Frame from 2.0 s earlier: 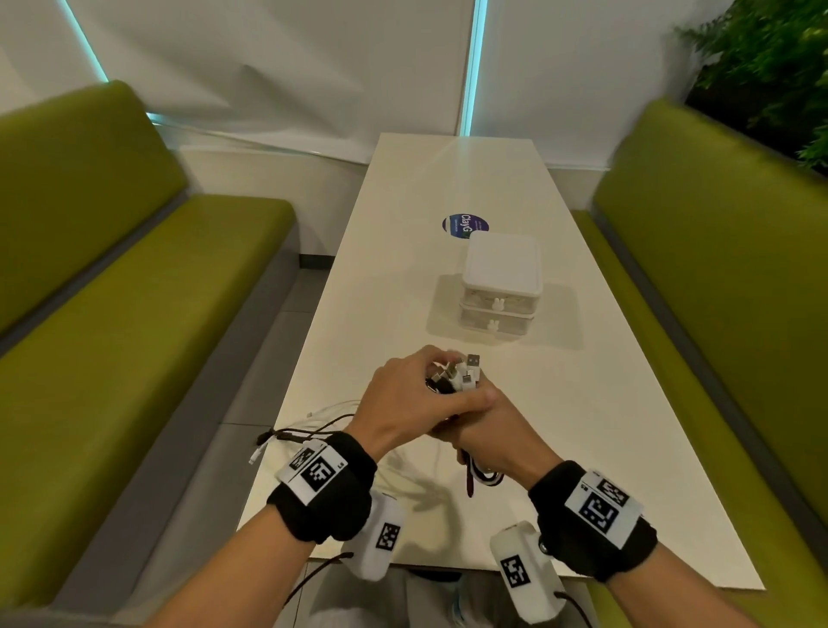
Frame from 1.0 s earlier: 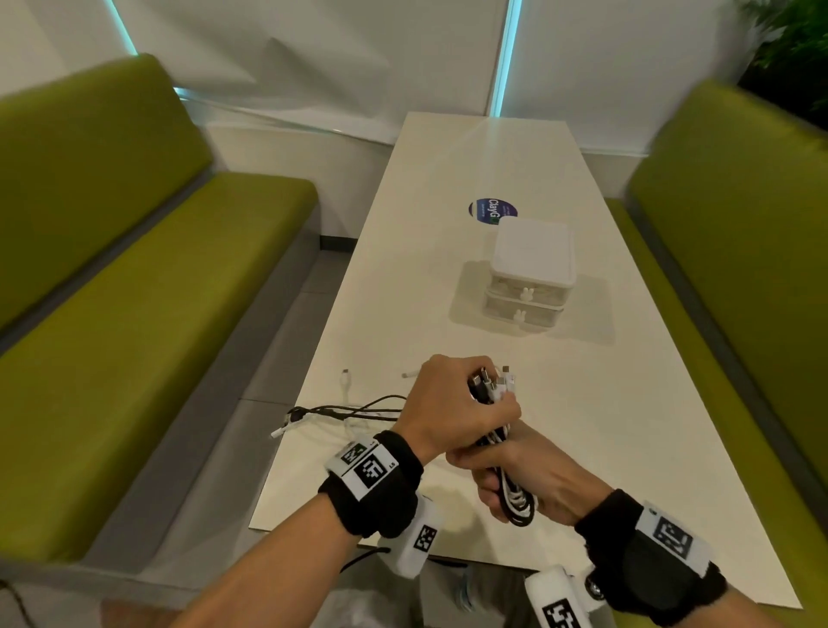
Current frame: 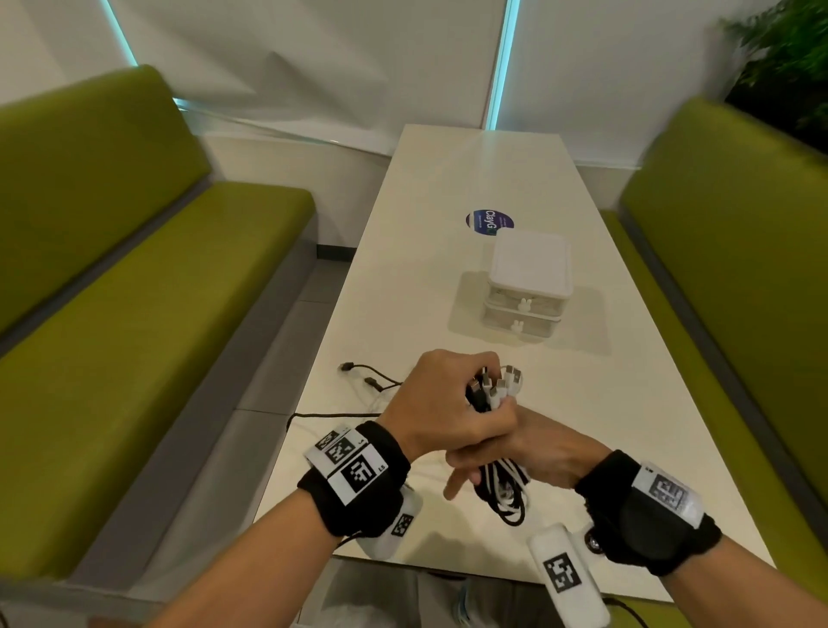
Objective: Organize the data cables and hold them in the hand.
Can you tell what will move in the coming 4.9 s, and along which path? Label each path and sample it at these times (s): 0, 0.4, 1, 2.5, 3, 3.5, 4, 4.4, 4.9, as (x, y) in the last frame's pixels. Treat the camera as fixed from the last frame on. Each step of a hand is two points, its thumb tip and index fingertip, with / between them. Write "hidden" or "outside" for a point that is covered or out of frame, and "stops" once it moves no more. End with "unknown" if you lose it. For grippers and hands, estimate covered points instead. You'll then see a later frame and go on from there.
bundle of black and white data cables: (499, 460) (532, 396) (512, 392) (543, 361) (515, 360) (507, 358) (533, 356) (547, 361) (541, 366)
left hand: (511, 397)/(491, 395) (489, 381)/(480, 361) (480, 346)/(479, 398) (488, 450)/(466, 445) (379, 399)/(348, 416) (328, 432)/(284, 428) (307, 390)/(318, 352) (523, 424)/(521, 416) (472, 433)/(423, 428)
right hand: (451, 463)/(458, 465) (486, 410)/(494, 415) (470, 382)/(462, 377) (516, 325)/(522, 363) (474, 337)/(497, 367) (475, 333)/(491, 360) (505, 332)/(519, 356) (516, 332)/(532, 368) (504, 342)/(529, 371)

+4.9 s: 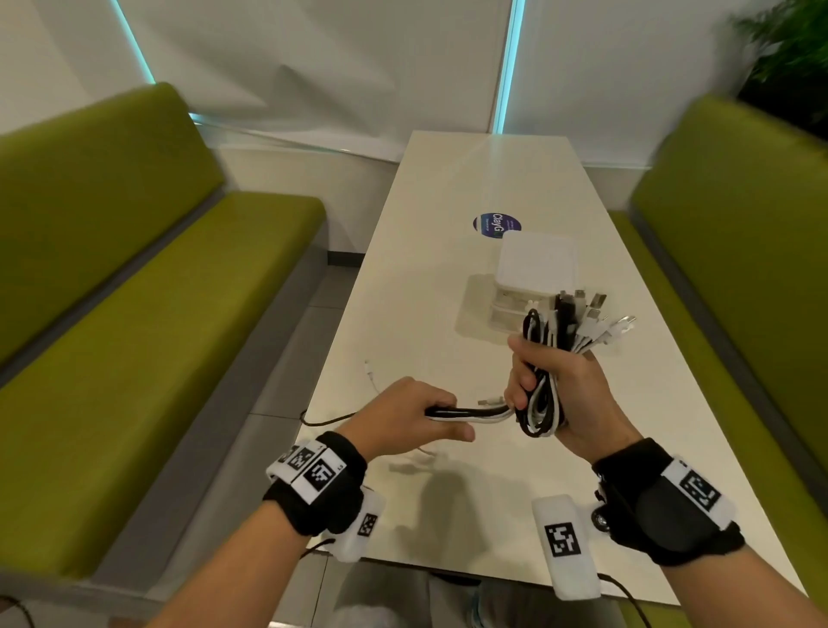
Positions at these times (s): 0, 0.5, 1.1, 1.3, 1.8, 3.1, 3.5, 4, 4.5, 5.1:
bundle of black and white data cables: (546, 365) (498, 389) (501, 417) (523, 421) (526, 391) (507, 394) (519, 399) (533, 395) (511, 391) (503, 389)
left hand: (478, 433)/(430, 428) (466, 402)/(449, 418) (456, 403)/(436, 402) (476, 411)/(463, 412) (503, 394)/(477, 377) (535, 462)/(521, 457) (470, 349)/(485, 318) (484, 355)/(472, 387) (465, 342)/(503, 348) (494, 342)/(526, 370)
right hand: (508, 342)/(533, 370) (458, 397)/(461, 404) (451, 416)/(471, 435) (471, 417)/(474, 432) (494, 397)/(501, 395) (469, 404)/(478, 402) (485, 413)/(489, 404) (501, 394)/(501, 386) (476, 376)/(468, 349) (471, 373)/(480, 330)

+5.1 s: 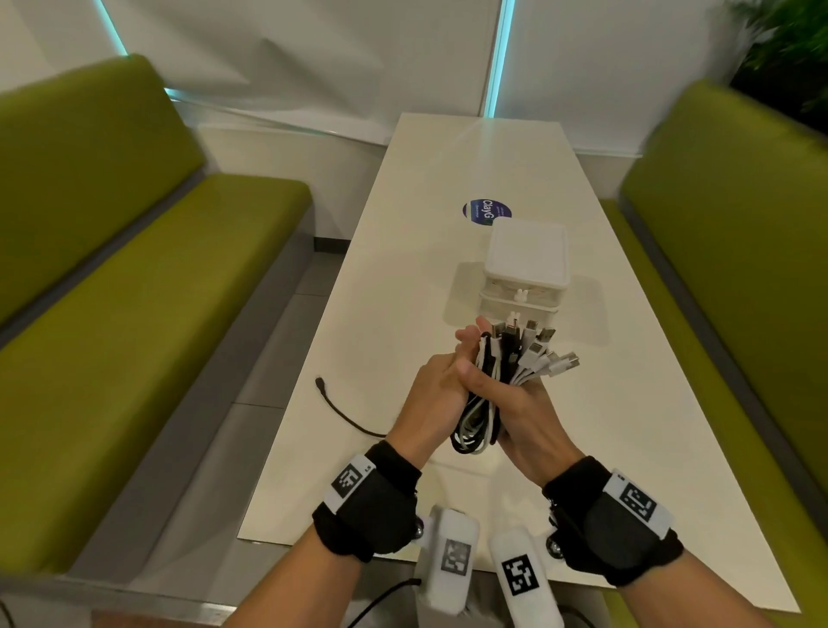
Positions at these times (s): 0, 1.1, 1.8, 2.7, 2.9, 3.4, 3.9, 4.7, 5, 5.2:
bundle of black and white data cables: (492, 382) (506, 363) (477, 381) (482, 400) (475, 405) (497, 397) (503, 388) (503, 383) (507, 390) (517, 378)
left hand: (483, 332)/(515, 361) (434, 387)/(424, 427) (436, 351)/(437, 389) (431, 358)/(451, 340) (457, 370)/(476, 349) (474, 367)/(486, 327) (517, 459)/(524, 408) (519, 440)/(523, 433) (527, 442)/(526, 432) (532, 431)/(533, 432)
right hand: (458, 365)/(469, 320) (475, 367)/(473, 350) (452, 399)/(462, 391) (452, 412)/(457, 402) (447, 422)/(442, 399) (469, 404)/(474, 392) (467, 382)/(463, 374) (475, 371)/(466, 328) (479, 379)/(471, 369) (493, 371)/(495, 369)

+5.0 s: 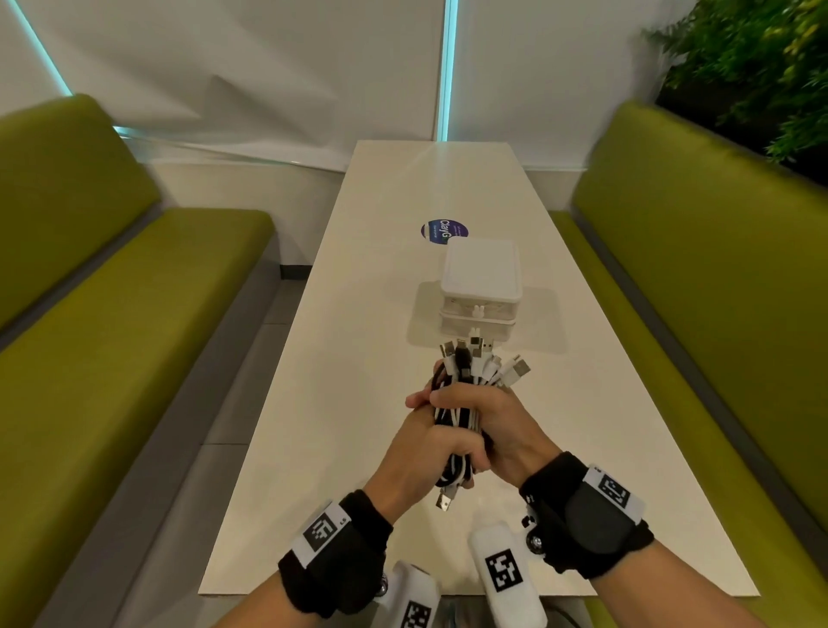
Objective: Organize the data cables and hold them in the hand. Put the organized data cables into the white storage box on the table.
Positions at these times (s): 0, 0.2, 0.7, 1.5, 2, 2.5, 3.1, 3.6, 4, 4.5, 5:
bundle of black and white data cables: (461, 409) (470, 396) (494, 369) (532, 335) (517, 401) (524, 503) (529, 500) (513, 493) (449, 483) (438, 455) (437, 454)
white storage box with drawers: (480, 285) (480, 285) (480, 285) (482, 284) (459, 339) (449, 421) (451, 413) (451, 413) (451, 413) (440, 394) (445, 388)
left hand: (483, 458)/(482, 449) (488, 447)/(489, 448) (505, 410)/(504, 413) (472, 328)/(442, 305) (464, 422)/(442, 368) (441, 505)/(419, 439) (417, 490)/(398, 438) (413, 488)/(391, 435) (411, 493)/(391, 432) (417, 511)/(389, 429) (420, 514)/(391, 425)
right hand: (432, 401)/(425, 391) (447, 391)/(448, 389) (465, 363)/(447, 358) (517, 334)/(527, 331) (497, 404)/(508, 405) (498, 508)/(517, 503) (504, 507)/(512, 500) (497, 512)/(517, 515) (457, 501)/(469, 496) (455, 477)/(462, 477) (450, 474)/(457, 469)

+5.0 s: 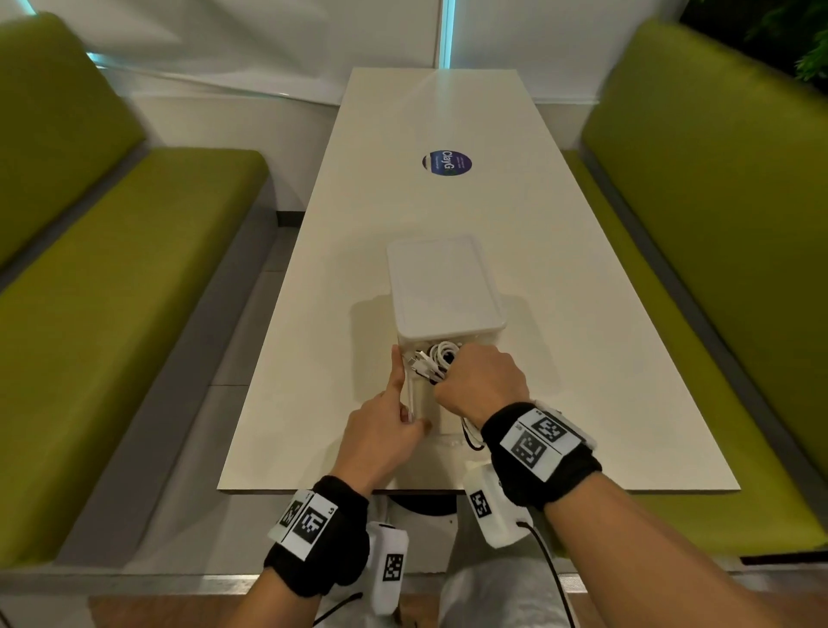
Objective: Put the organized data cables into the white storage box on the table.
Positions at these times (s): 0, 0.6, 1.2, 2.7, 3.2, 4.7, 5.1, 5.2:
bundle of black and white data cables: (440, 365) (442, 370) (446, 382) (447, 386) (442, 390) (440, 383) (444, 379) (446, 380)
left hand: (423, 420)/(395, 339) (443, 357)/(435, 307) (441, 368)/(437, 309) (455, 373)/(433, 314) (449, 377)/(432, 313) (455, 382)/(433, 315) (460, 393)/(435, 315) (459, 390)/(435, 315)
right hand: (453, 384)/(459, 379) (446, 379)/(455, 383) (437, 387)/(448, 395) (441, 399)/(468, 375) (432, 414)/(458, 376) (446, 407)/(458, 365) (428, 431)/(457, 340) (440, 431)/(462, 351)

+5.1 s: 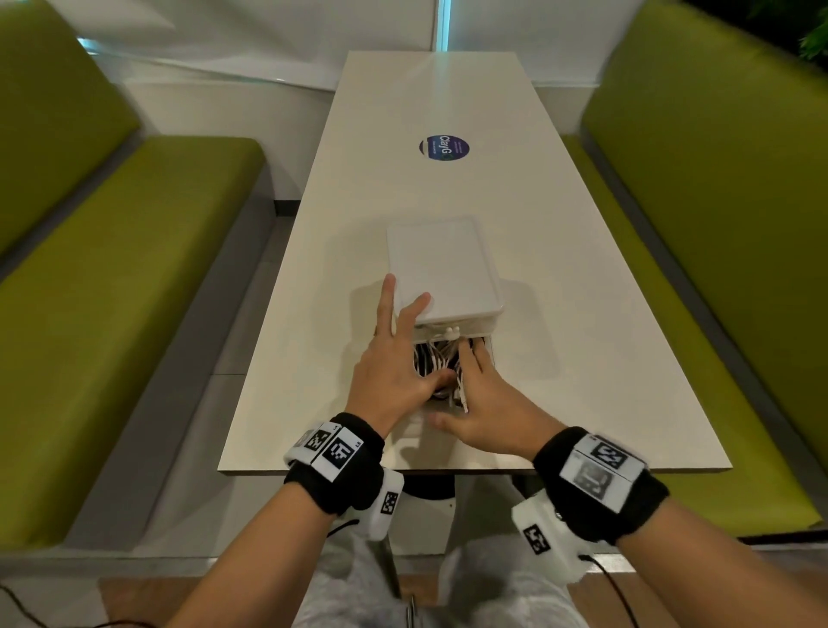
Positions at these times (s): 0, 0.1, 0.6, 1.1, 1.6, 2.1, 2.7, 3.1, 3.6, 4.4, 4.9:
bundle of black and white data cables: (440, 361) (442, 363) (443, 357) (447, 354) (447, 359) (444, 350) (456, 348) (463, 348) (459, 348) (446, 342) (450, 341)
left hand: (455, 375)/(430, 298) (455, 373)/(430, 298) (452, 365)/(429, 299) (455, 374)/(427, 295) (442, 395)/(429, 296) (442, 378)/(429, 294) (437, 342)/(436, 333) (457, 357)/(453, 357) (457, 371)/(451, 372) (446, 370)/(453, 360) (447, 368)/(455, 366)
right hand: (424, 412)/(453, 323) (436, 413)/(457, 334) (442, 400)/(450, 370) (461, 393)/(458, 366) (477, 389)/(472, 344) (472, 370)/(462, 348) (484, 378)/(479, 358) (476, 373)/(481, 367) (462, 370)/(478, 375) (458, 374)/(462, 375) (474, 386)/(464, 369)

